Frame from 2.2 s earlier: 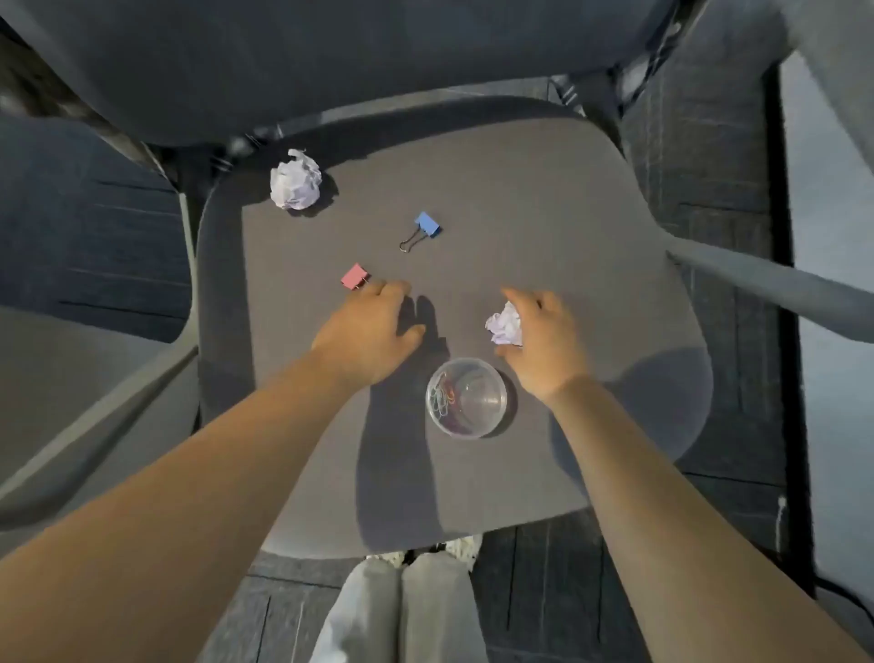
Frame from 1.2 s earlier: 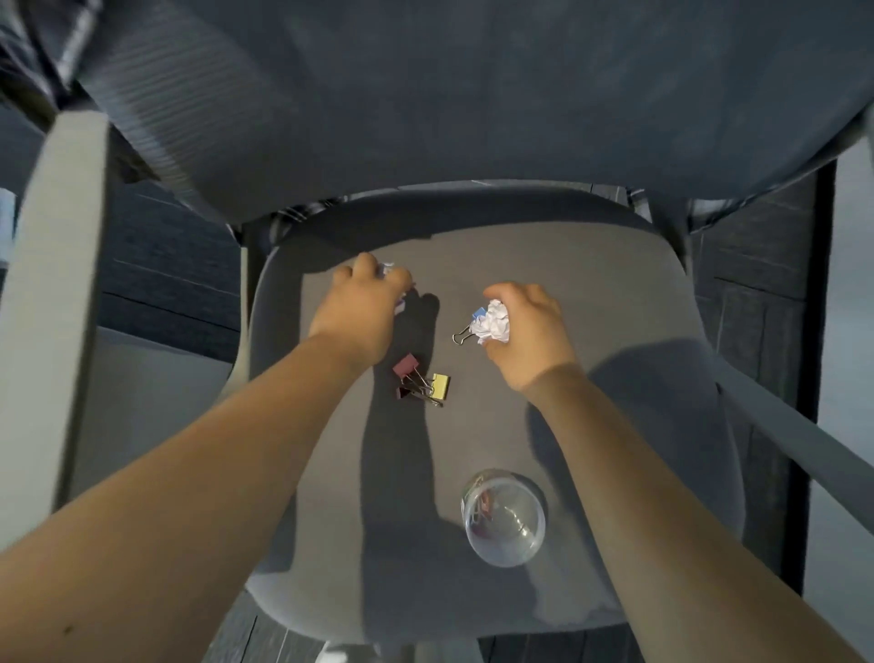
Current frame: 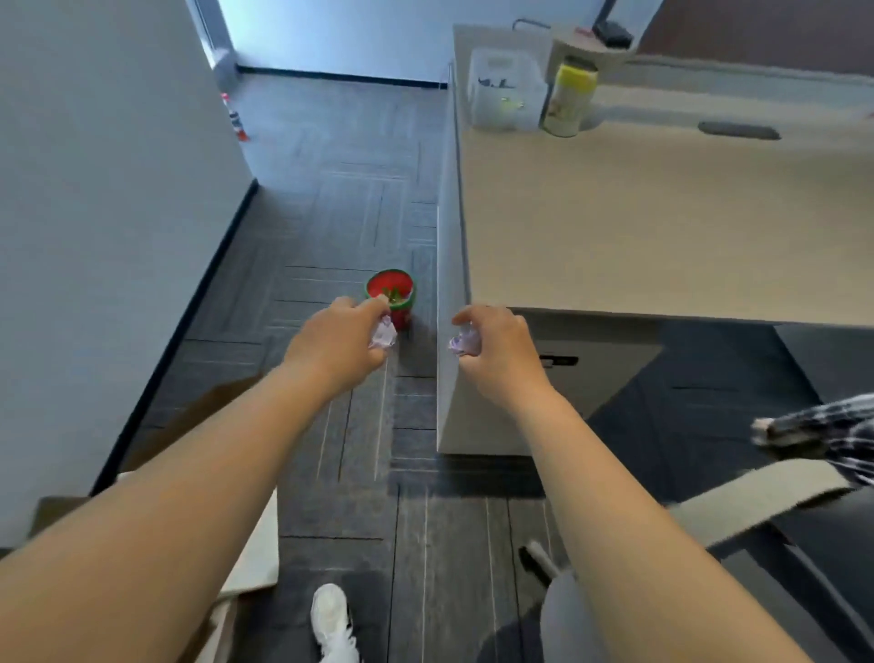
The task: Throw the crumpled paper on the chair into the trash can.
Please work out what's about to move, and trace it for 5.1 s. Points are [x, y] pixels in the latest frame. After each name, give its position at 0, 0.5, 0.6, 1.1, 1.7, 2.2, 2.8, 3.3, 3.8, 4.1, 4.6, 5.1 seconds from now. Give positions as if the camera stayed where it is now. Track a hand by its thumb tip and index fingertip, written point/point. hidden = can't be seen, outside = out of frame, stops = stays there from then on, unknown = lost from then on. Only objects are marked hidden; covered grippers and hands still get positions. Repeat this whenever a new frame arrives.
crumpled white paper ball: [466, 340] [363, 234] [367, 222] [393, 206] hidden hidden hidden hidden hidden hidden hidden hidden
crumpled white paper ball: [382, 332] [292, 228] [302, 217] [347, 195] [364, 206] hidden hidden hidden hidden hidden hidden hidden
left hand: [389, 342]/[388, 305] [296, 234]/[295, 211] [305, 224]/[304, 202] [349, 202]/[344, 195] [365, 214]/[363, 203] [347, 172]/[347, 172] [348, 21]/[349, 21] outside outside outside [497, 17]/[502, 22] [515, 66]/[519, 72]
right hand: [461, 344]/[451, 316] [360, 241]/[358, 217] [364, 230]/[368, 207] [391, 211]/[394, 199] [393, 218]/[400, 214] [378, 173]/[383, 174] [379, 33]/[386, 37] outside outside outside [508, 30]/[512, 37] [515, 83]/[525, 89]

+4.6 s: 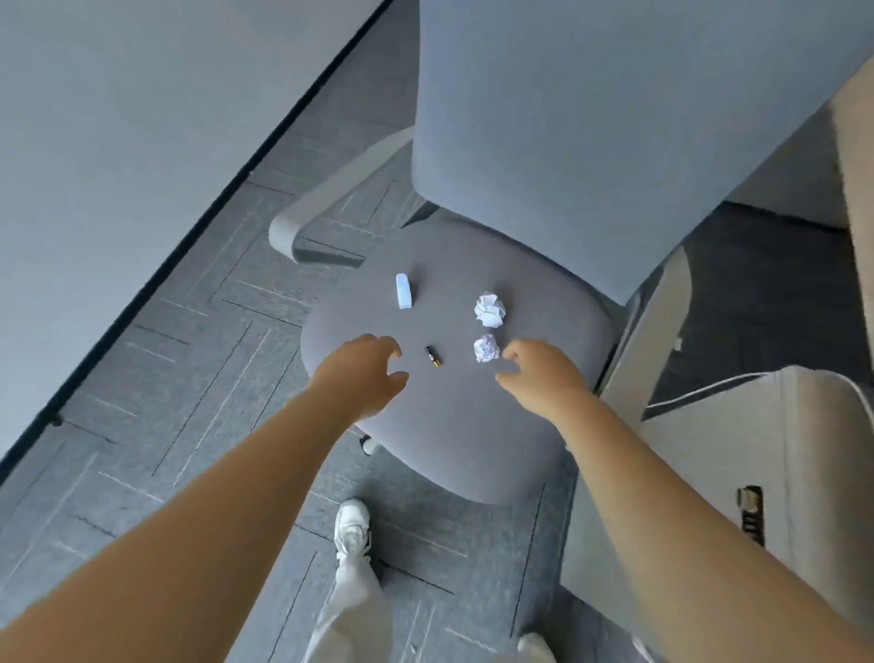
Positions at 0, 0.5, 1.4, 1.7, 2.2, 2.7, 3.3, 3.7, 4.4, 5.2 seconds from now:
crumpled white paper ball: [486, 349] [486, 349] [523, 344] [537, 300] [739, 424] hidden hidden hidden outside hidden
crumpled white paper ball: [489, 310] [489, 310] [481, 321] [483, 270] [605, 316] hidden hidden hidden outside hidden
left hand: [403, 368]/[395, 347] [419, 329]/[424, 322] [474, 319]/[482, 315] [478, 268]/[489, 263] [598, 325]/[626, 313] unknown
right hand: [503, 371]/[502, 358] [465, 351]/[488, 336] [525, 355]/[526, 337] [538, 304]/[539, 294] [738, 439]/[759, 391] unknown

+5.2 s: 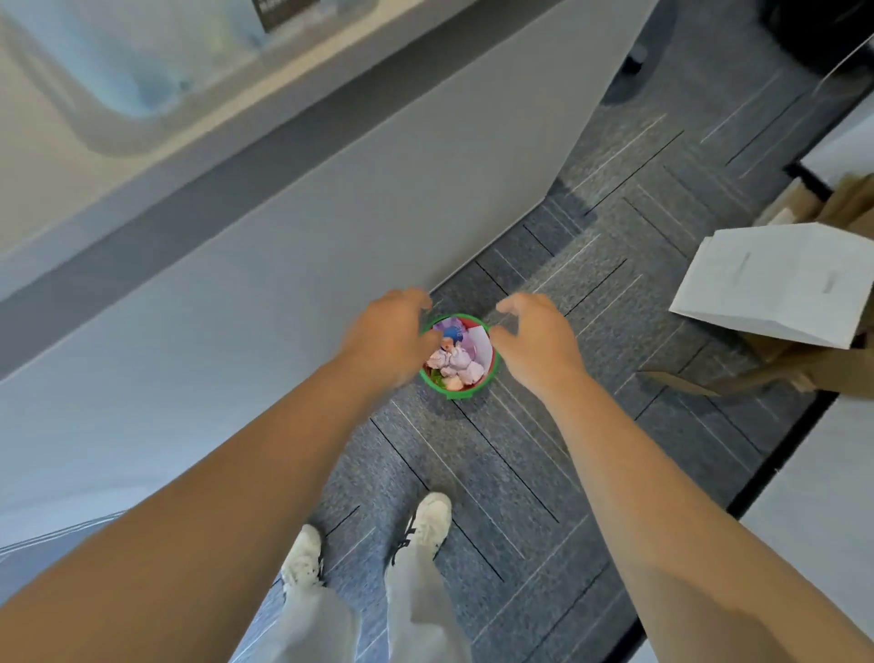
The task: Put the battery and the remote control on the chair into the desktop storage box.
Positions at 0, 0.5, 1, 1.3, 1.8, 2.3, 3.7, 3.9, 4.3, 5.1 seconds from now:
left hand: [440, 327]/[426, 299] outside unknown
right hand: [493, 320]/[495, 300] outside unknown

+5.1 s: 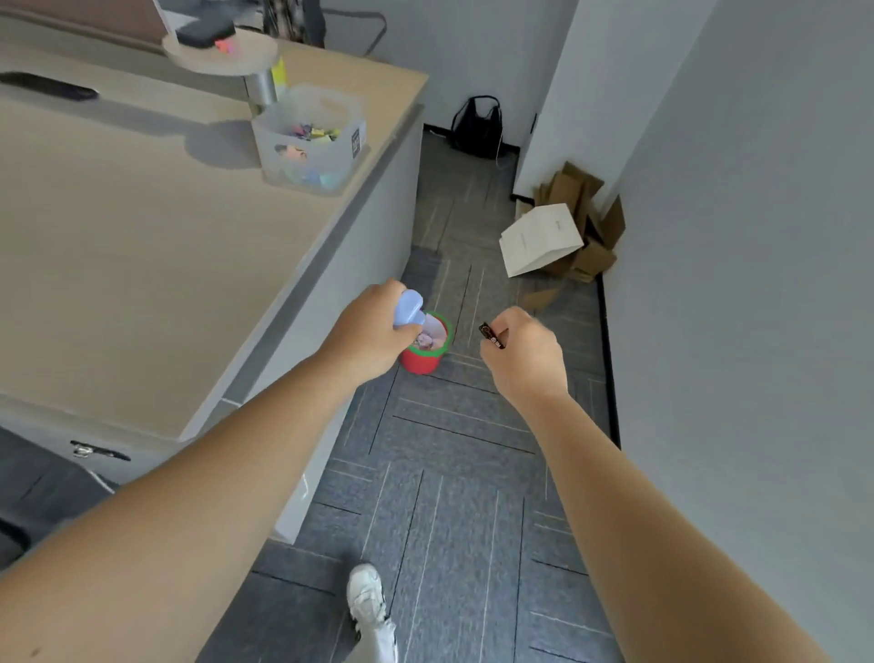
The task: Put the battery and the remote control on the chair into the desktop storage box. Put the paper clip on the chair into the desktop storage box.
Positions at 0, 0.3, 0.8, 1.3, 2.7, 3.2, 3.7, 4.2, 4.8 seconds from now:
black and gold battery: [492, 335] [451, 193] [403, 109] [358, 102] hidden hidden hidden hidden hidden
small light blue remote control: [408, 309] [378, 177] [324, 87] [317, 133] hidden hidden hidden hidden hidden
left hand: [412, 320]/[389, 323] [383, 183]/[367, 185] [333, 84]/[317, 87] [317, 121]/[309, 120] [516, 77]/[507, 79] [499, 42]/[491, 44] [450, 16]/[441, 20] [417, 39]/[408, 45] [397, 84]/[377, 81]
right hand: [493, 334]/[493, 330] [452, 189]/[454, 189] [403, 100]/[401, 102] [356, 94]/[353, 96] [554, 67]/[550, 69] [532, 44]/[528, 47] [481, 19]/[477, 22] [437, 29]/[434, 32] [399, 70]/[396, 75]

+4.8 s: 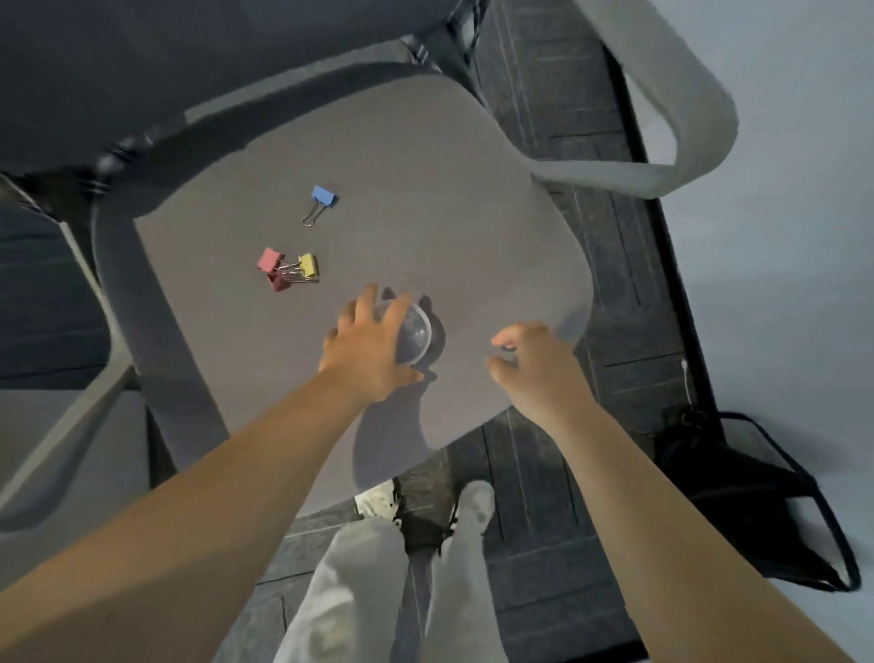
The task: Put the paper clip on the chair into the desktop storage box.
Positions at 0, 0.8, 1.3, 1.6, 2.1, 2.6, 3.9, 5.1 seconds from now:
clear round tub of paper clips: [403, 332] [197, 303] [214, 281] [230, 280] [101, 209] hidden hidden hidden
bunch of colored binder clips: [289, 265] [289, 265] [291, 282] [296, 284] [253, 158] hidden hidden hidden
left hand: [424, 374]/[406, 289] [234, 319]/[157, 267] [246, 295]/[170, 238] [261, 298]/[184, 240] [186, 240]/[18, 124] unknown
right hand: [491, 352]/[492, 335] [289, 304]/[292, 192] [289, 312]/[290, 291] [307, 305]/[300, 286] [253, 165]/[240, 149] unknown

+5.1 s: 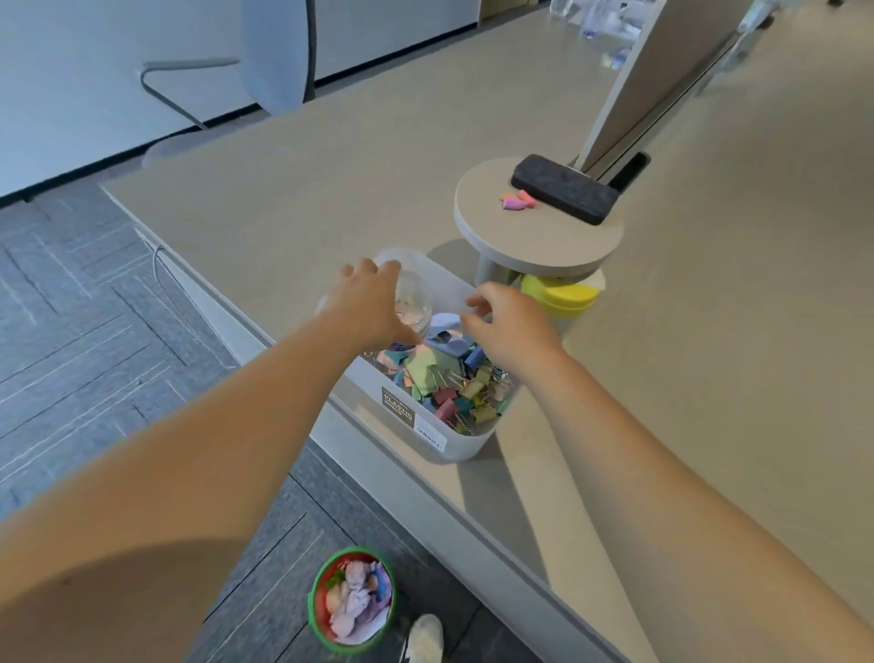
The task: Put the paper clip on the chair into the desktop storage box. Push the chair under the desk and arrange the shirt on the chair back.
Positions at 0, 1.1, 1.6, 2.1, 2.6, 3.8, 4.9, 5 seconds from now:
clear round tub of paper clips: [404, 306] [371, 390] hidden hidden hidden hidden hidden hidden
left hand: [420, 339]/[393, 262] [559, 459]/[551, 406] outside outside unknown
right hand: [464, 308]/[466, 293] [658, 479]/[655, 445] outside unknown

